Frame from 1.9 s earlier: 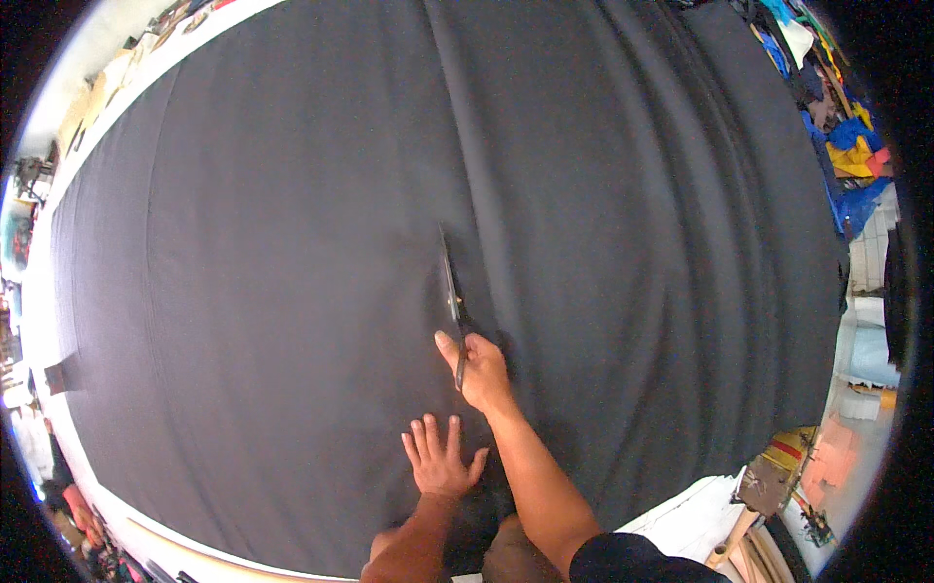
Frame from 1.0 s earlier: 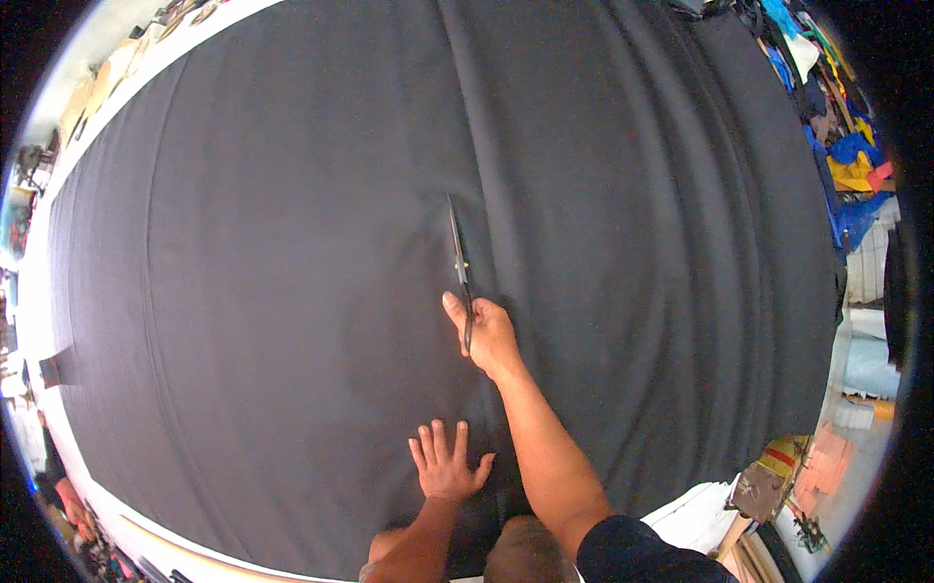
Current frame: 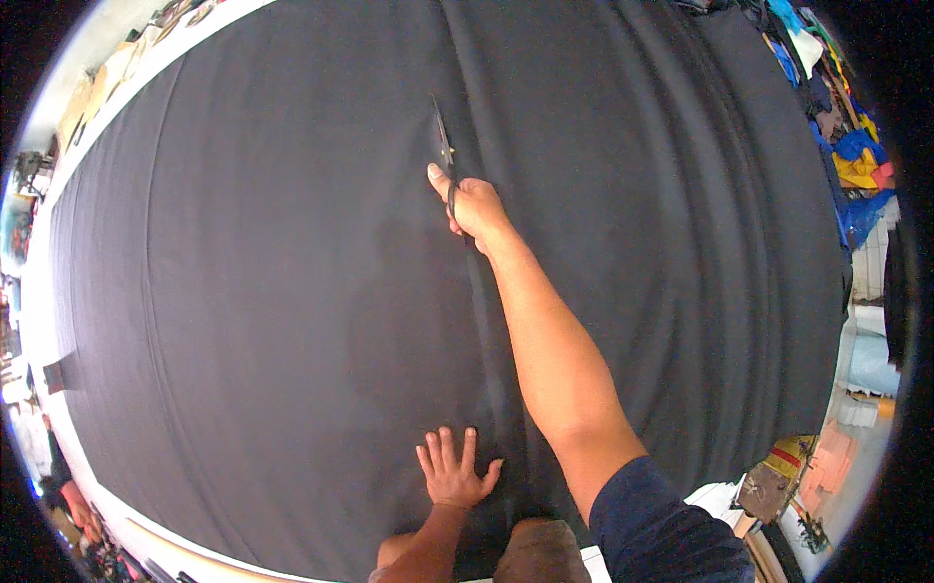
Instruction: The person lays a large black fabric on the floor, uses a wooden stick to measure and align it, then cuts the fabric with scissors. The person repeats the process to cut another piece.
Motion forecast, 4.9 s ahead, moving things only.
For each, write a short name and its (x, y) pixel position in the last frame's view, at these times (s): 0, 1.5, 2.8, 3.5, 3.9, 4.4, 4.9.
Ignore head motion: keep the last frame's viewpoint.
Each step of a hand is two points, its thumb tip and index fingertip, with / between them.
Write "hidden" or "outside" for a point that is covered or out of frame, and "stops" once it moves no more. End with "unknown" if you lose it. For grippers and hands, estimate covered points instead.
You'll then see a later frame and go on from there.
black-handled tailor scissors: (447, 157) (432, 56) outside outside outside outside outside
left hand: (497, 461)/(469, 431) (418, 166)/(383, 138) (422, 185)/(387, 155) (425, 191)/(390, 161) (424, 195)/(389, 167) (427, 200)/(392, 174) (431, 202)/(397, 176)
right hand: (427, 169)/(449, 203) (423, 130)/(436, 171) (404, 55)/(426, 79) (400, 20)/(416, 46) (393, 12)/(413, 34) outside/(408, 14) outside/(406, 5)

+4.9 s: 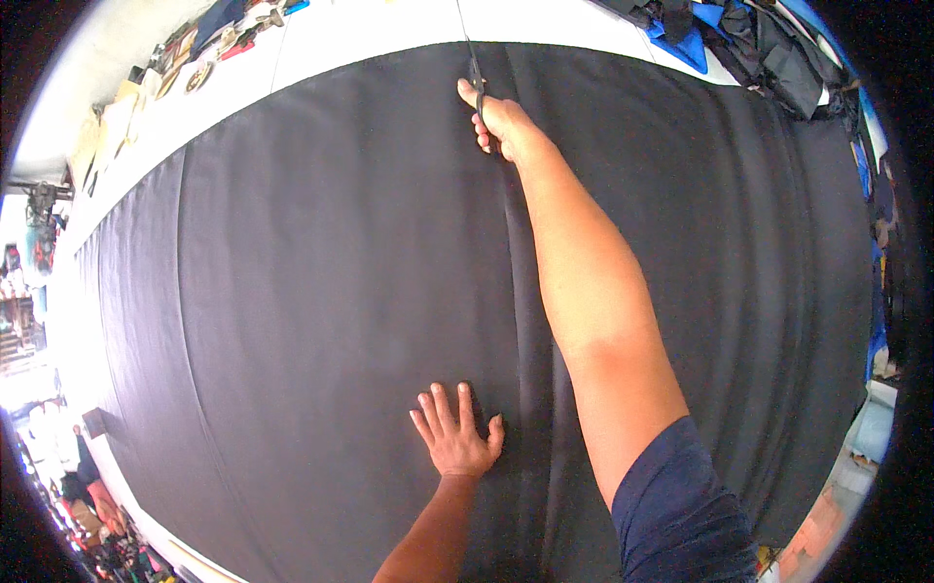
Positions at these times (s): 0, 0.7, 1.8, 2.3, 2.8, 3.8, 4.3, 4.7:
black-handled tailor scissors: (477, 79) (528, 91) (631, 531) outside outside outside stops
long black fabric sheet: (708, 303) (708, 303) (708, 303) (708, 303) (708, 303) (743, 534) hidden hidden
left hand: (495, 416)/(462, 385) (494, 415)/(460, 382) (479, 418)/(437, 384) outside outside outside unknown
right hand: (456, 83)/(476, 118) (487, 102)/(494, 128) (601, 510)/(630, 512) (591, 576)/(607, 566) outside outside unknown

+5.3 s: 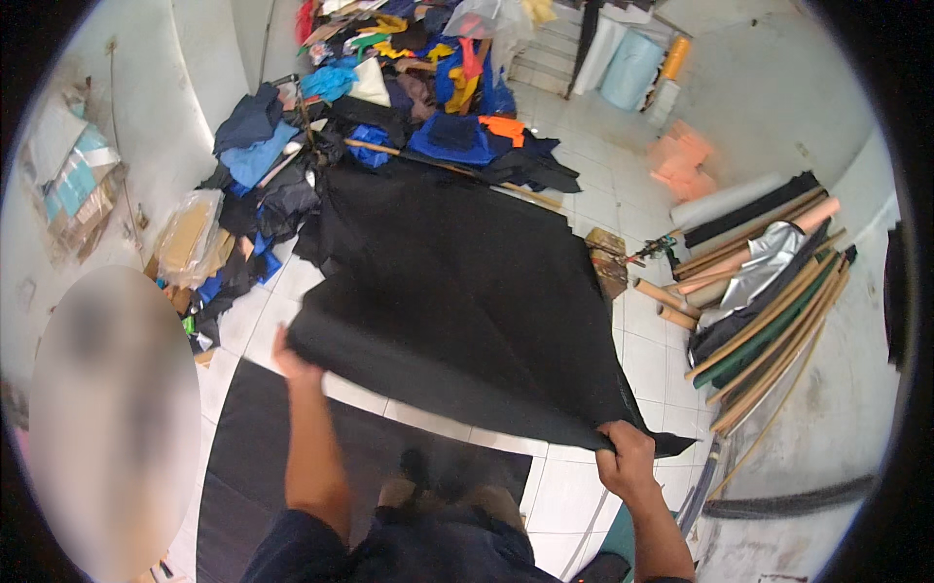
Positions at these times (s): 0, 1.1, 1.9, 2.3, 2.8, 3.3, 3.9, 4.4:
long black fabric sheet: (460, 299) (362, 510) outside outside outside outside outside outside
left hand: (283, 325)/(300, 315) (212, 567)/(211, 561) outside outside outside outside outside outside
right hand: (599, 448)/(600, 435) outside outside outside outside outside unknown

